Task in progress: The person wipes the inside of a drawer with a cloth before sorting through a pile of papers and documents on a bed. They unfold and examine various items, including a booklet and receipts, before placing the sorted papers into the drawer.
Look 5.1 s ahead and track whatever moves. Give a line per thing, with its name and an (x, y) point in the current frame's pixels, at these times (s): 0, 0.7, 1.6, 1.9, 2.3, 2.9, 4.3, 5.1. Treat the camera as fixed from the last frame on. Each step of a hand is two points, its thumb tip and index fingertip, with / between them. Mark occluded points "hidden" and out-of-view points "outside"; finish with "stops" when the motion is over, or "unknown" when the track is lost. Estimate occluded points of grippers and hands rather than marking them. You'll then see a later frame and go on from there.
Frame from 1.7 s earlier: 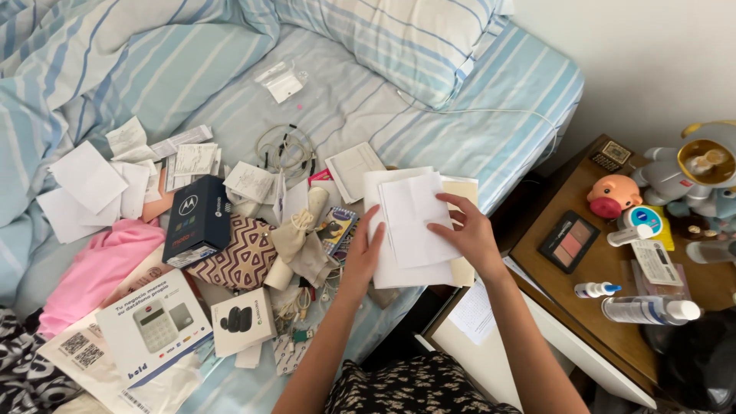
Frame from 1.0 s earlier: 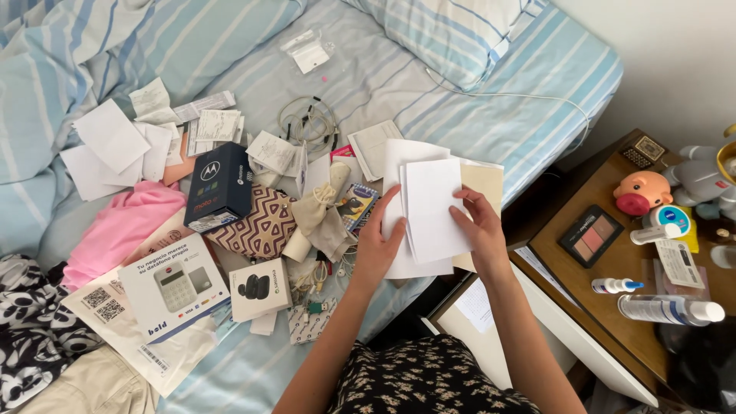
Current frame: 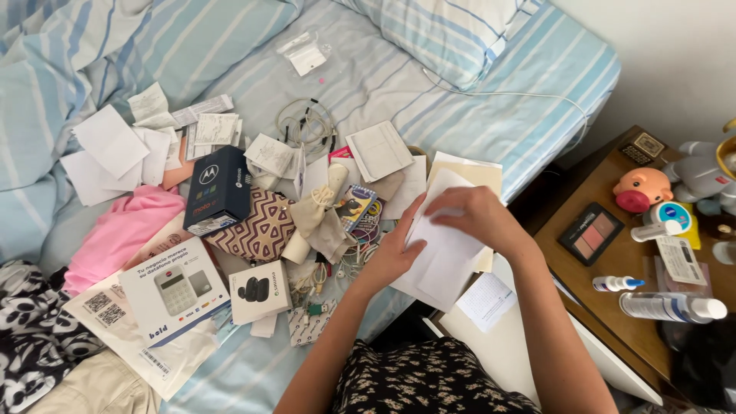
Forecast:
large folded white sheet: (437, 239) (390, 65) (387, 90) stops
small folded white papers: (443, 236) (388, 62) (378, 78) stops
folded handwritten booklet with blue logo: (379, 151) (379, 151) (380, 143) (424, 221) (401, 269) (409, 275) (351, 294) (348, 293)
left hand: (424, 244)/(424, 200) (390, 100)/(372, 74) (363, 164)/(364, 163) (384, 226)/(402, 224) (363, 239)/(382, 219) (367, 246)/(374, 236) (331, 274)/(351, 279) (332, 271)/(350, 276)
right hand: (439, 221)/(431, 214) (513, 222)/(516, 205) (472, 245)/(473, 222) (455, 218)/(458, 197) (447, 232)/(438, 218) (479, 219)/(445, 227) (404, 259)/(408, 249) (394, 266)/(394, 237)

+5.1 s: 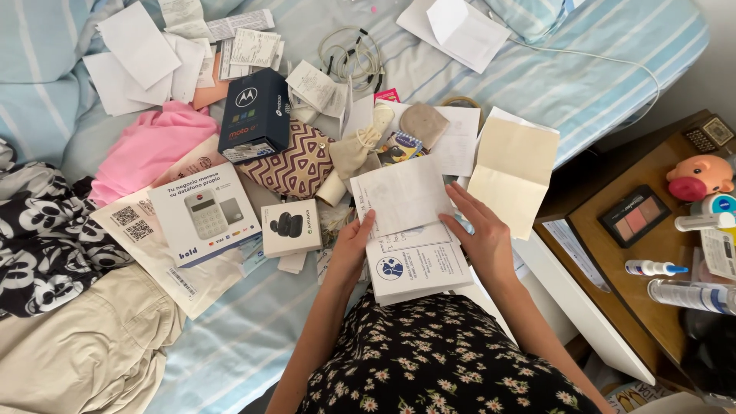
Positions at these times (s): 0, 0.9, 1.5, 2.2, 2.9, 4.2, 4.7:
folded handwritten booklet with blue logo: (409, 230) (435, 228) (442, 219) (480, 192) (487, 185) (453, 245) (454, 249)
small folded white slip: (358, 115) (358, 115) (358, 115) (358, 115) (443, 161) (459, 215) (470, 211)
left hand: (371, 214)/(386, 222) (382, 209)/(404, 211) (404, 216)/(406, 201) (361, 136)/(352, 116) (393, 181)/(380, 172) (427, 224)/(456, 185) (444, 226)/(464, 194)
right hand: (443, 217)/(450, 188) (465, 216)/(470, 208) (466, 223)/(459, 206) (499, 198)/(502, 181) (479, 200)/(496, 172) (469, 206)/(473, 205) (475, 204)/(479, 204)

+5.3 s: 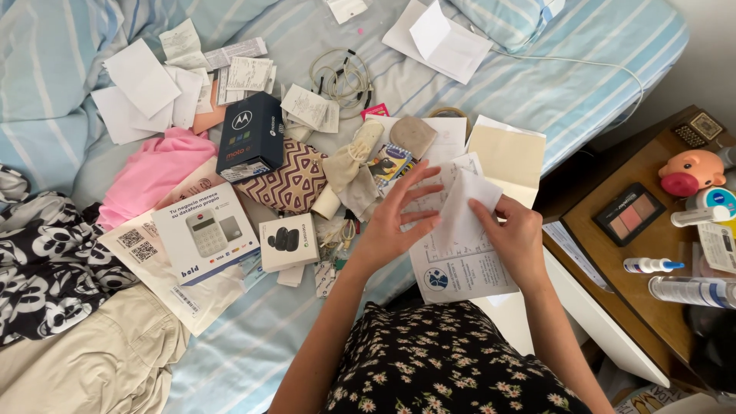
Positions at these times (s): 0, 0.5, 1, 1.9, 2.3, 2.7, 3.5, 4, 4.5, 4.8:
folded handwritten booklet with blue logo: (458, 244) (455, 239) (459, 243) (439, 207) (438, 210) (439, 234) (458, 206) (550, 219) (562, 225) (555, 227)
small folded white slip: (466, 209) (469, 202) (459, 196) (447, 197) (466, 176) hidden hidden hidden hidden hidden
white paper sheet: (443, 139) (443, 139) (443, 139) (443, 139) (443, 139) (443, 139) (443, 139) (439, 148) (405, 106) (418, 87)
left hand: (435, 221)/(429, 168) (446, 229)/(445, 179) (421, 220)/(424, 178) (409, 210)/(405, 201) (405, 197)/(385, 171) (400, 216)/(411, 216) (429, 208)/(417, 175) (416, 181)/(421, 153) (395, 131)/(393, 142) (398, 112)/(401, 122)
right hand: (475, 205)/(480, 203) (476, 200)/(485, 201) (480, 197)/(485, 203) (475, 201)/(468, 189) (461, 205)/(472, 181) (459, 221)/(456, 219) (475, 212)/(468, 204) (563, 224)/(558, 219) (575, 225)/(569, 222) (572, 227)/(559, 224)

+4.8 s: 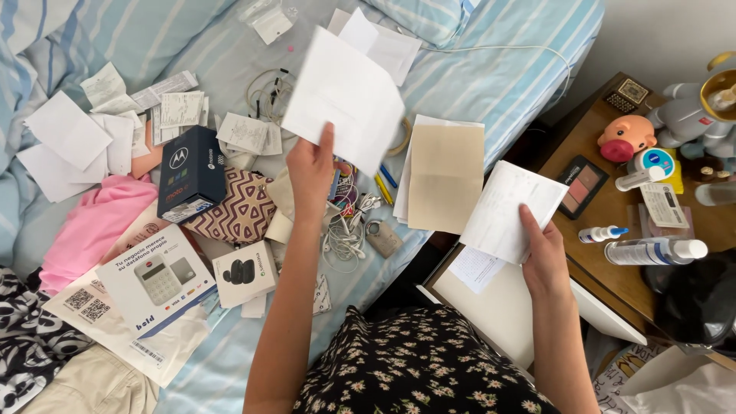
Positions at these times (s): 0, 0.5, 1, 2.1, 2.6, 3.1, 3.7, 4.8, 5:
folded handwritten booklet with blue logo: (513, 213) (467, 226) (548, 211) (495, 209) (525, 206) (466, 150) (434, 157) (461, 206) (453, 214)
white paper sheet: (344, 101) (430, 187) (512, 180) (481, 172) (530, 177) (442, 162) (441, 164) (438, 190) (434, 201)
white printed documents: (406, 173) (406, 173) (412, 167) (387, 149) (427, 169) (438, 175) (440, 172) (441, 200) (439, 210)
left hand: (332, 128)/(340, 136) (397, 200)/(396, 187) (414, 182)/(404, 163) (364, 158)/(357, 148) (402, 166)/(397, 161) (411, 176)/(404, 148) (394, 158)/(393, 160) (413, 193)/(409, 183) (415, 212)/(408, 195)
right hand: (527, 211)/(517, 208) (475, 221)/(476, 224) (558, 208)/(554, 210) (504, 206)/(503, 212) (536, 207)/(548, 205) (479, 182)/(479, 178) (418, 198)/(413, 188) (468, 201)/(481, 195) (455, 211)/(480, 189)

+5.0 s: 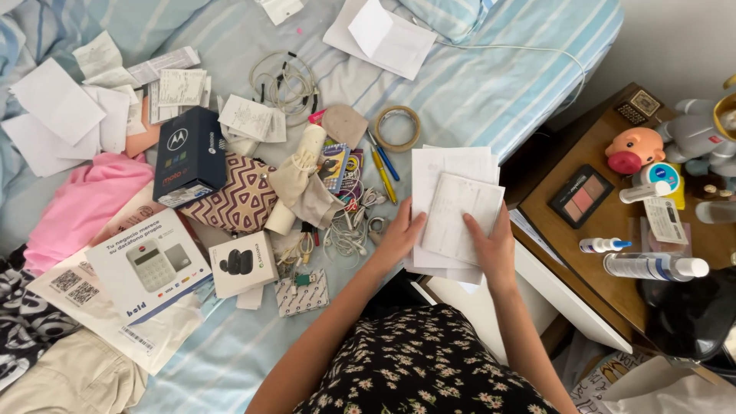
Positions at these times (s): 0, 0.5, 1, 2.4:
folded handwritten booklet with blue logo: (462, 219) (454, 228) (436, 223) (403, 187)
white paper sheet: (451, 204) (447, 208) (416, 206) (397, 191)
white printed documents: (449, 213) (447, 218) (420, 219) (399, 207)
left hand: (423, 213)/(418, 196) (414, 204)/(414, 194) (400, 204)/(388, 209) (378, 198)/(373, 179)
right hand: (466, 216)/(492, 195) (467, 226)/(469, 218) (475, 219)/(465, 210) (388, 227)/(400, 196)

